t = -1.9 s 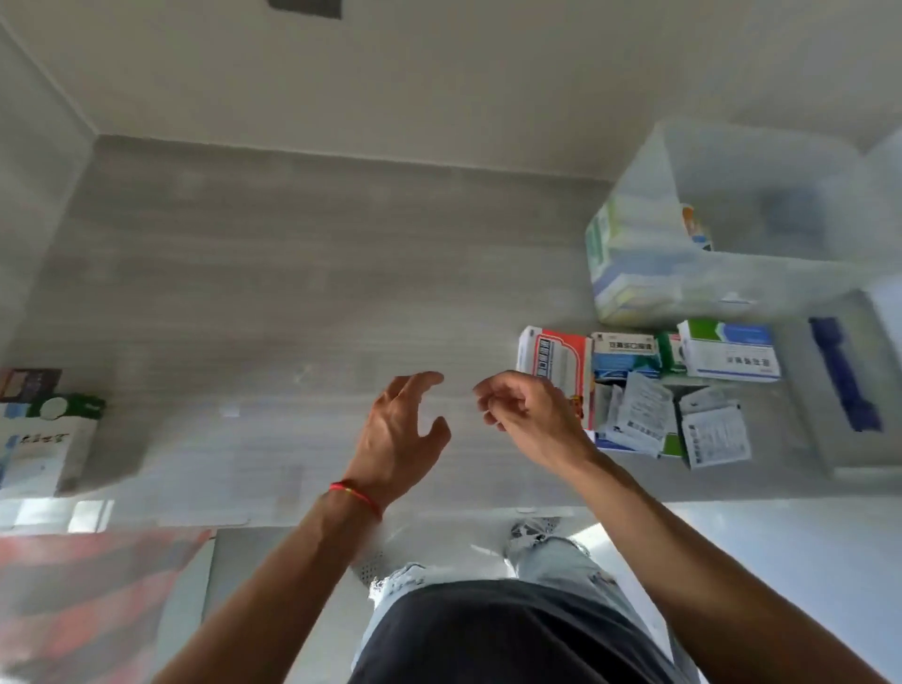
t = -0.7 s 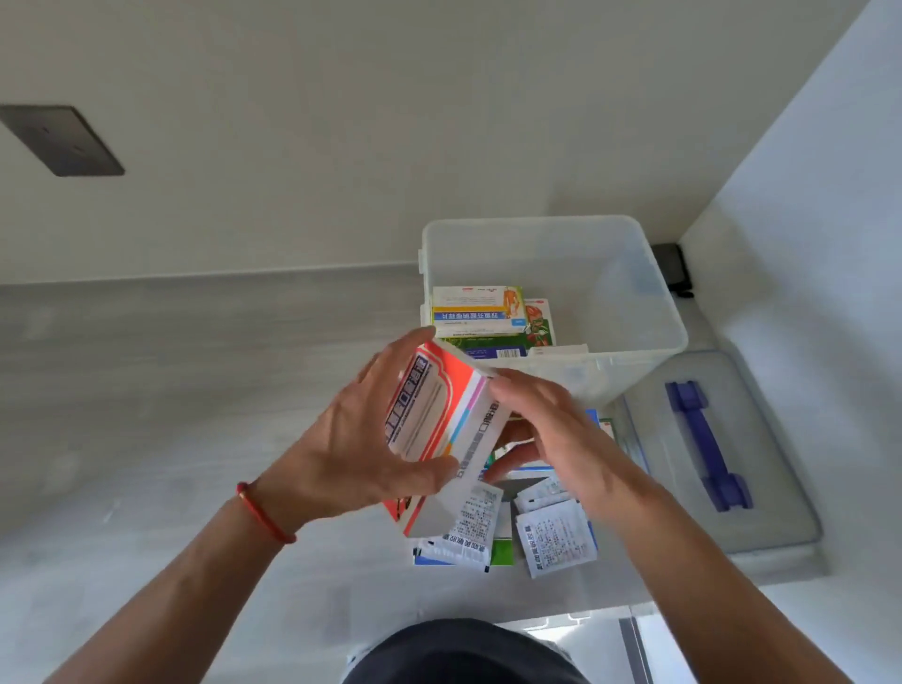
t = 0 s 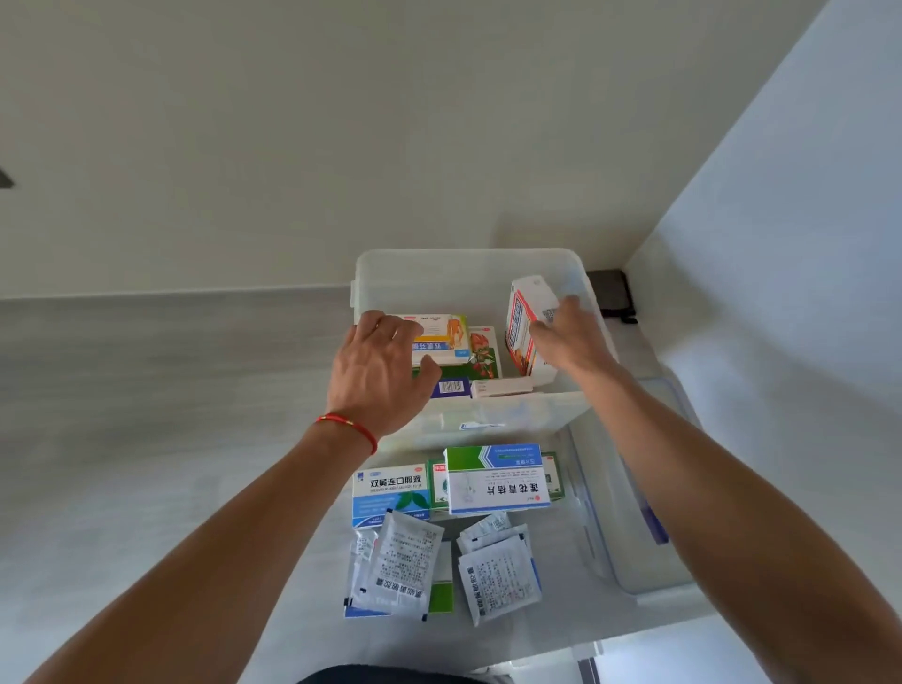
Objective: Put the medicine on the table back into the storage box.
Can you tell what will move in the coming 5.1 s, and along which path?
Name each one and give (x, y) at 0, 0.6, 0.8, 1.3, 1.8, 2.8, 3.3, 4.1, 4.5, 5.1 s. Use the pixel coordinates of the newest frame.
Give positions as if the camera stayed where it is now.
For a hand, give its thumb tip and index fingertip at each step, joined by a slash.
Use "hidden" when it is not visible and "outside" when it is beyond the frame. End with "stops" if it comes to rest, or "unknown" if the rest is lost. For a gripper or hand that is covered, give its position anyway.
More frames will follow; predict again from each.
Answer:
red and white medicine box: (533, 327) (528, 333) (548, 360) stops
white, blue and green tablet box: (496, 478) (496, 478) (496, 478) (487, 475) (564, 358) (512, 333) (519, 340) stops
long green and white medicine box: (496, 479) (496, 479) (496, 479) (496, 479) (496, 479) (496, 479) (496, 479) (556, 487) (628, 317) (556, 362)
left hand: (424, 357)/(411, 338) (422, 356)/(408, 344) (420, 356)/(408, 344) (417, 353)/(414, 339) (419, 354)/(415, 345) (416, 357)/(411, 348) (400, 399)/(418, 392) (491, 542)/(506, 498) (454, 361)/(457, 347) (453, 365)/(437, 370)
right hand: (540, 325)/(560, 312) (542, 354)/(553, 310) (522, 318)/(538, 312) (513, 496)/(490, 439) (557, 361)/(568, 336) (540, 322)/(527, 310) (536, 445)/(530, 450) (630, 481)/(642, 459) (692, 287)/(698, 248) (571, 349)/(576, 330)

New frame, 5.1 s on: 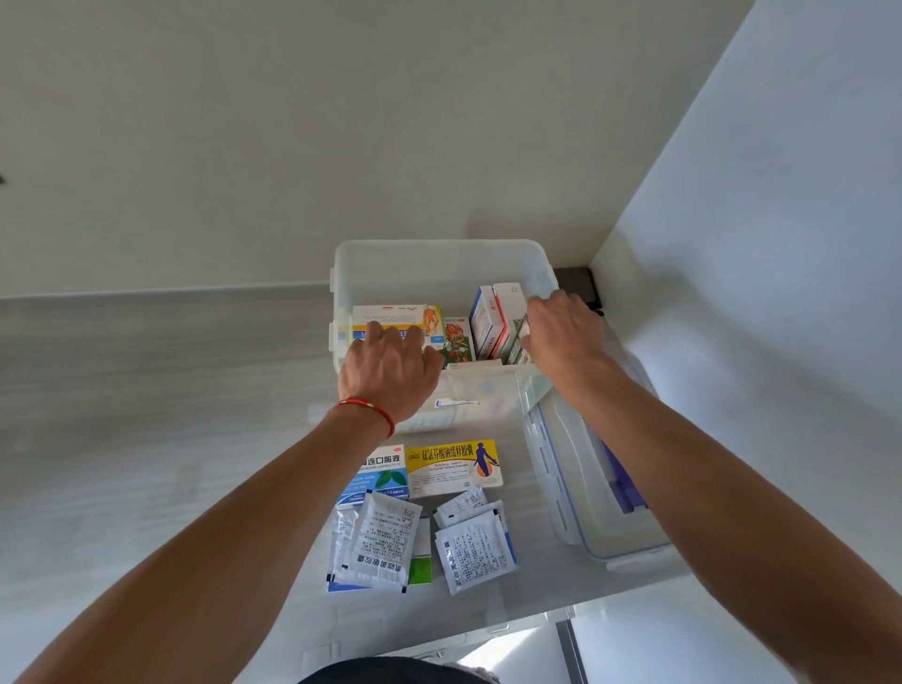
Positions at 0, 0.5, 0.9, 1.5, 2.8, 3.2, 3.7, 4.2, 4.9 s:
yellow and white medicine box: (454, 467) (454, 467) (454, 467) (460, 462) (397, 307) stops
blue and white medicine box with leaf design: (375, 475) (375, 475) (375, 475) (375, 475) (375, 475) (373, 476) (404, 460) (477, 327) (456, 329)
left hand: (426, 342)/(413, 350) (426, 345)/(433, 338) (370, 509)/(375, 477) (369, 475)/(350, 451) (353, 487)/(343, 446) (341, 483)/(339, 465) (377, 465)/(378, 436) (390, 343)/(410, 321) (385, 347)/(384, 368)
right hand: (535, 328)/(540, 311) (540, 357)/(538, 348) (477, 485)/(473, 460) (483, 472)/(480, 439) (428, 309)/(428, 289) (415, 474)/(412, 472) (419, 459)/(443, 460) (492, 341)/(504, 320) (454, 332)/(452, 315)

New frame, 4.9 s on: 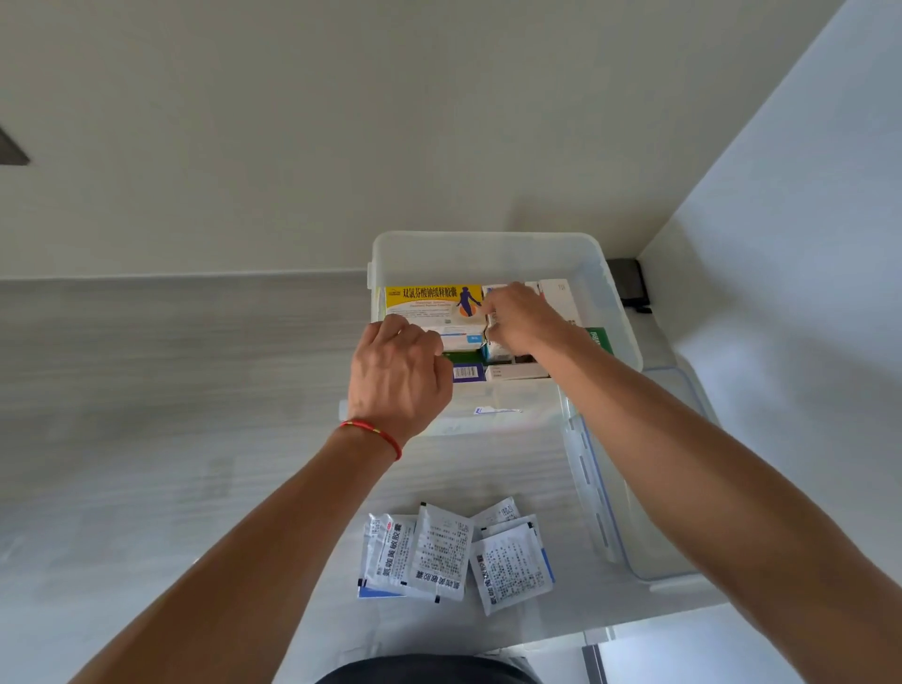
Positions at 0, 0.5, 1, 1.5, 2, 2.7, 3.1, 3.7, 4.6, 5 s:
bunch of white medicine sachets: (421, 553) (421, 553) (421, 553) (422, 530) (434, 431) (466, 332) (447, 367) stops
bunch of white and blue medicine sachets: (510, 567) (510, 567) (510, 567) (537, 533) (479, 334) (497, 367) stops
single white medicine sachet: hidden hidden hidden (497, 543) (497, 543) (497, 543) (497, 543) (497, 543) (597, 322) (539, 315)
white, blue and green tablet box: (409, 573) (409, 573) (409, 573) (409, 573) (409, 573) (409, 573) (409, 573) (409, 573) (452, 300) (448, 303)
left hand: (427, 353)/(424, 373) (427, 356)/(447, 345) (447, 562)/(397, 495) (417, 540)/(410, 481) (428, 452)/(411, 398) (458, 306)/(436, 259) (423, 385)/(454, 368) (400, 601)/(426, 508) (440, 317)/(442, 280) (433, 317)/(446, 292)
right hand: (495, 331)/(493, 312) (527, 329)/(502, 324) (503, 585)/(500, 508) (525, 538)/(523, 510) (463, 333)/(460, 313) (545, 304)/(536, 312) (544, 397)/(536, 397) (512, 555)/(499, 512) (614, 327)/(606, 320) (561, 305)/(551, 287)

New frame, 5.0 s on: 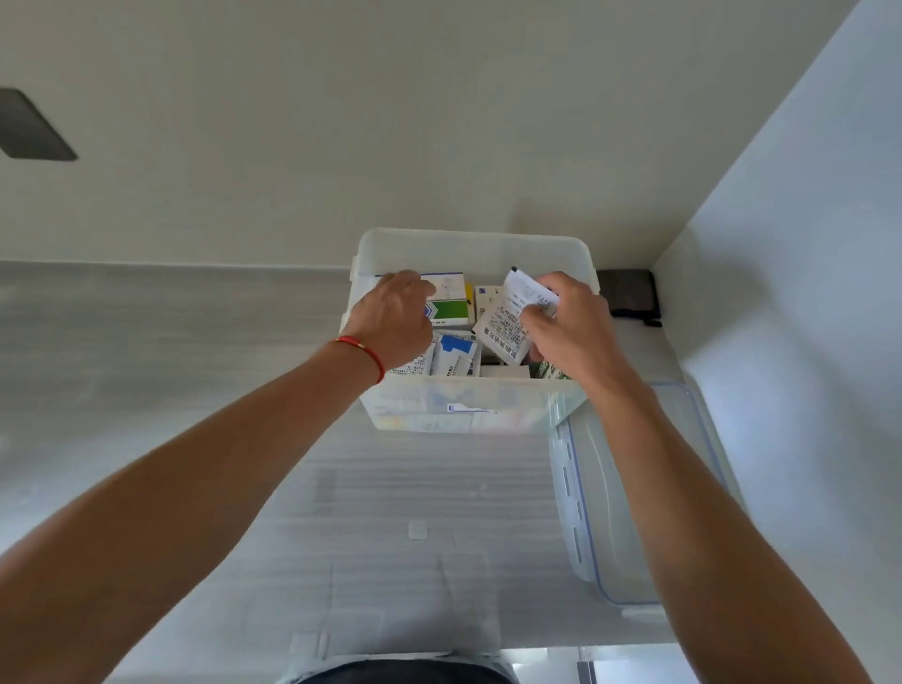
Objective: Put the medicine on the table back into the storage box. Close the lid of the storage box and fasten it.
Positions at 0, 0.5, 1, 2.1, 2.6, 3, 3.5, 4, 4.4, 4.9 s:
single white medicine sachet: (514, 316) (464, 356) (464, 356) (464, 356) hidden hidden hidden hidden hidden hidden
clear lid with purple handle: (645, 489) (645, 489) (650, 483) (718, 540) (564, 307) (474, 298) (476, 297) (477, 296) (475, 303) (475, 302)
left hand: (410, 311)/(427, 289) (389, 336)/(411, 326) (517, 482)/(536, 443) (590, 434)/(600, 422) (437, 279)/(426, 285) (356, 309)/(330, 326) (349, 311)/(327, 268) (354, 314)/(349, 260) (356, 322)/(342, 267) (477, 271)/(478, 230)
right hand: (534, 306)/(528, 288) (518, 327)/(505, 318) (639, 522)/(655, 505) (783, 557)/(799, 553) (634, 303)/(634, 277) (510, 274)/(503, 261) (582, 286)/(602, 262) (582, 281)/(604, 256) (583, 292)/(600, 262) (580, 294)/(600, 265)

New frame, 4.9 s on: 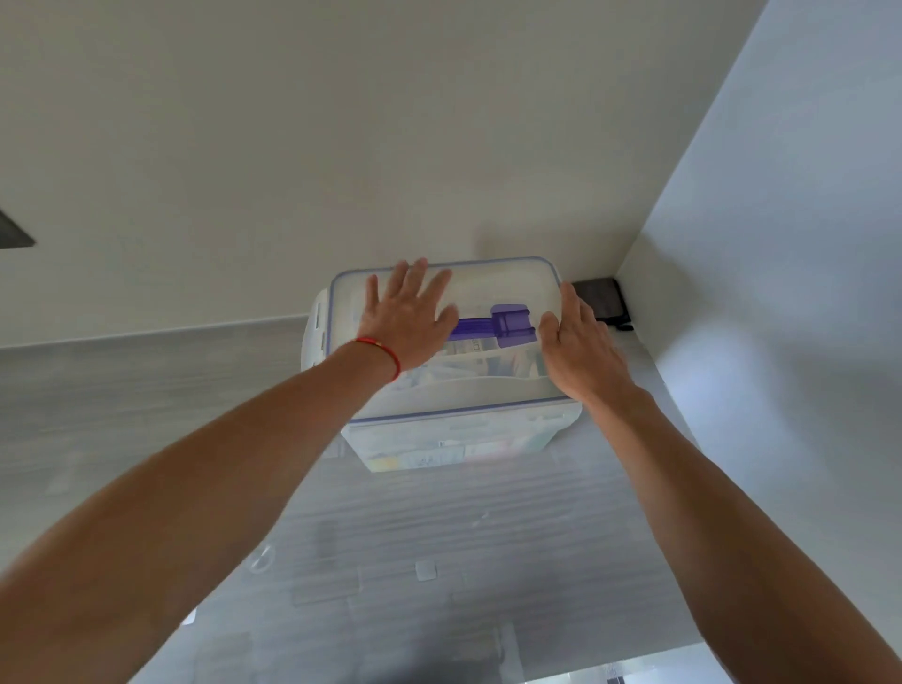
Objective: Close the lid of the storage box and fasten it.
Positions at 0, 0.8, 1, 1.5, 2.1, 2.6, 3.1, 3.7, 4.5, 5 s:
left hand: (450, 306)/(445, 266) (453, 309)/(445, 270) (452, 311)/(444, 272) (421, 265)/(400, 276) (366, 332)/(328, 329) (330, 344)/(324, 370) (428, 324)/(416, 279) (474, 332)/(466, 288) (423, 437)/(429, 344) (419, 429)/(425, 347)
right hand: (550, 315)/(565, 284) (488, 262)/(498, 269) (478, 280)/(489, 256) (479, 300)/(483, 267) (496, 308)/(515, 286) (491, 309)/(513, 283) (513, 304)/(548, 286) (548, 323)/(548, 322) (521, 417)/(541, 346) (521, 411)/(542, 348)

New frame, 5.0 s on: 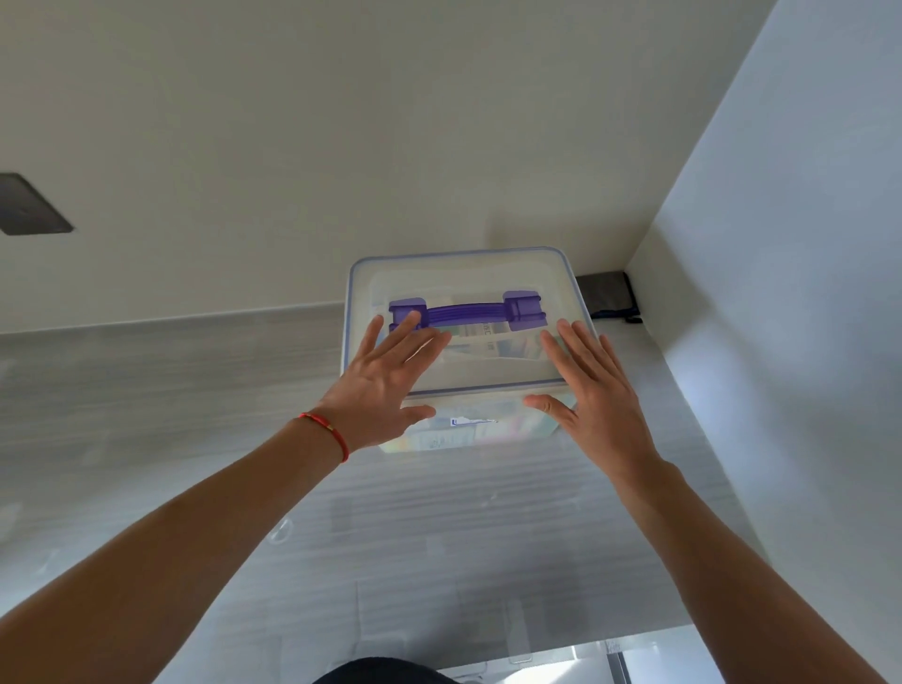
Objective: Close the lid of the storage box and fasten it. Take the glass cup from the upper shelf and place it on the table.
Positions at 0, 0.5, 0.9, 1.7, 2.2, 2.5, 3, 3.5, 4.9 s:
clear lid with purple handle: (467, 317) (468, 318) (469, 286) (471, 283) (471, 283) (471, 283) (471, 283) (471, 283) hidden
translucent plastic storage box: (467, 361) (469, 361) (471, 330) (473, 326) (473, 326) (473, 326) (473, 326) (473, 326) hidden
left hand: (433, 407)/(440, 329) (417, 413)/(389, 323) (418, 376)/(398, 291) (431, 241)/(462, 172) unknown
right hand: (530, 392)/(551, 332) (524, 392)/(582, 314) (520, 354)/(574, 287) (599, 272)/(596, 229) unknown

